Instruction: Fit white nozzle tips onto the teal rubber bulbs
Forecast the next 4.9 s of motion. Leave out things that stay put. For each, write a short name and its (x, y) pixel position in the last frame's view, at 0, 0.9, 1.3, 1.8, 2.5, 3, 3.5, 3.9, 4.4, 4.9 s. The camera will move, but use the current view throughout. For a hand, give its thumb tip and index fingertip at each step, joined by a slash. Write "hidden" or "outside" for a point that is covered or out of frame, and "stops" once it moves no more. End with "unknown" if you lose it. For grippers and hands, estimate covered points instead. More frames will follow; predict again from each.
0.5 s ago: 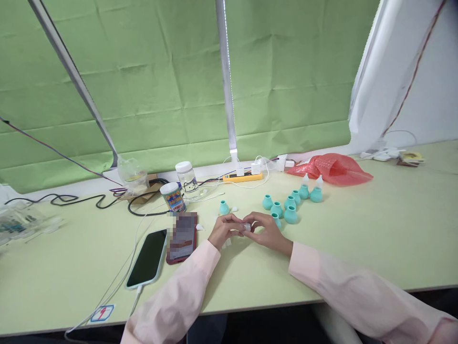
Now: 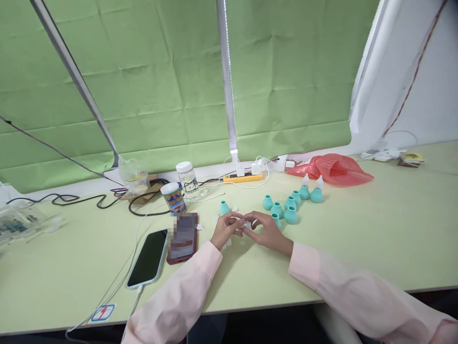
teal rubber bulb: (276, 221) (259, 218) (256, 226) (253, 211) (251, 210) (249, 215) (250, 217) (252, 220) (253, 221) (258, 210)
translucent white nozzle: (246, 225) (238, 222) (238, 223) (234, 220) (234, 214) (234, 217) (234, 218) (236, 220) (237, 220) (244, 209)
left hand: (245, 220)/(244, 219) (241, 216)/(241, 217) (241, 217)/(240, 217) (237, 213)/(238, 213) (237, 216)/(238, 213) (235, 217)/(238, 215) (239, 220)/(239, 216) (242, 223)/(242, 218) stops
right hand: (246, 229)/(242, 221) (257, 219)/(253, 207) (257, 230)/(253, 221) (253, 215)/(259, 208) (254, 213)/(255, 205) (252, 226)/(256, 212) (253, 223)/(257, 215) (252, 219)/(257, 218) (252, 213)/(251, 220) (260, 206)/(261, 207)

